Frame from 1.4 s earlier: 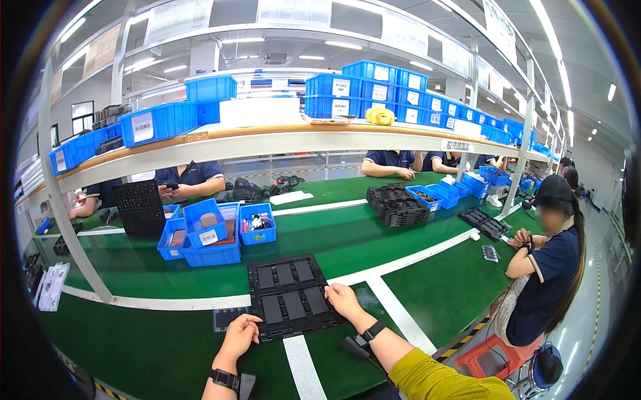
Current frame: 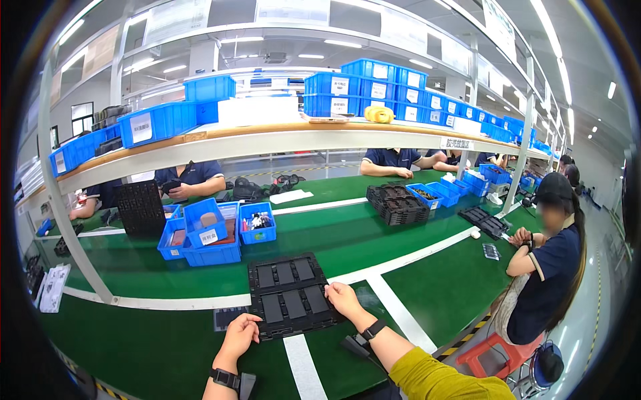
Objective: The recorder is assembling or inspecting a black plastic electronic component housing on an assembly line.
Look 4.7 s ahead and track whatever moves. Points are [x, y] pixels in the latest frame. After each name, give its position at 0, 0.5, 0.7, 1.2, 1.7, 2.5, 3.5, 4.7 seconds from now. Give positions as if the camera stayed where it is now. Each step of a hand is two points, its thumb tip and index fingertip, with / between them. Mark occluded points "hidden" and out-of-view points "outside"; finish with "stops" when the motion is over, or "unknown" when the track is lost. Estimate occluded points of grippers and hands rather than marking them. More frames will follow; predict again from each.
left hand: [253, 327]/[260, 322] [252, 326]/[260, 321] [253, 325]/[260, 321] [253, 326]/[260, 321] [253, 326]/[260, 321] [253, 326]/[260, 321] [265, 320]/[271, 316] [259, 323]/[264, 319]

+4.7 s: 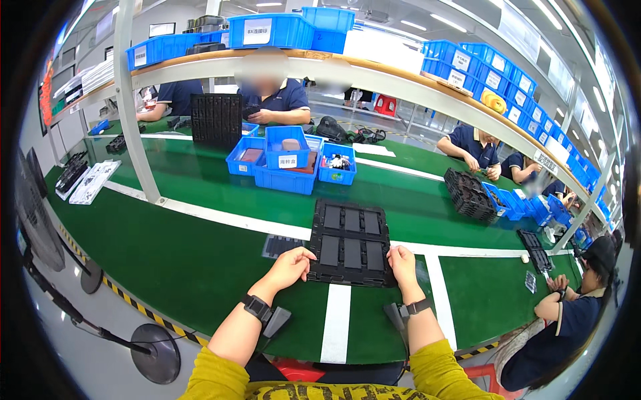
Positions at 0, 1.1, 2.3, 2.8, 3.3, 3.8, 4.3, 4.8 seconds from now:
left hand: [308, 262]/[315, 259] [314, 268]/[307, 261] [300, 264]/[308, 248] [298, 265]/[304, 245] [299, 265]/[305, 244] [301, 264]/[308, 245] stops
right hand: [392, 246]/[389, 256] [407, 243]/[402, 252] [406, 252]/[400, 255] [403, 252]/[398, 254] stops

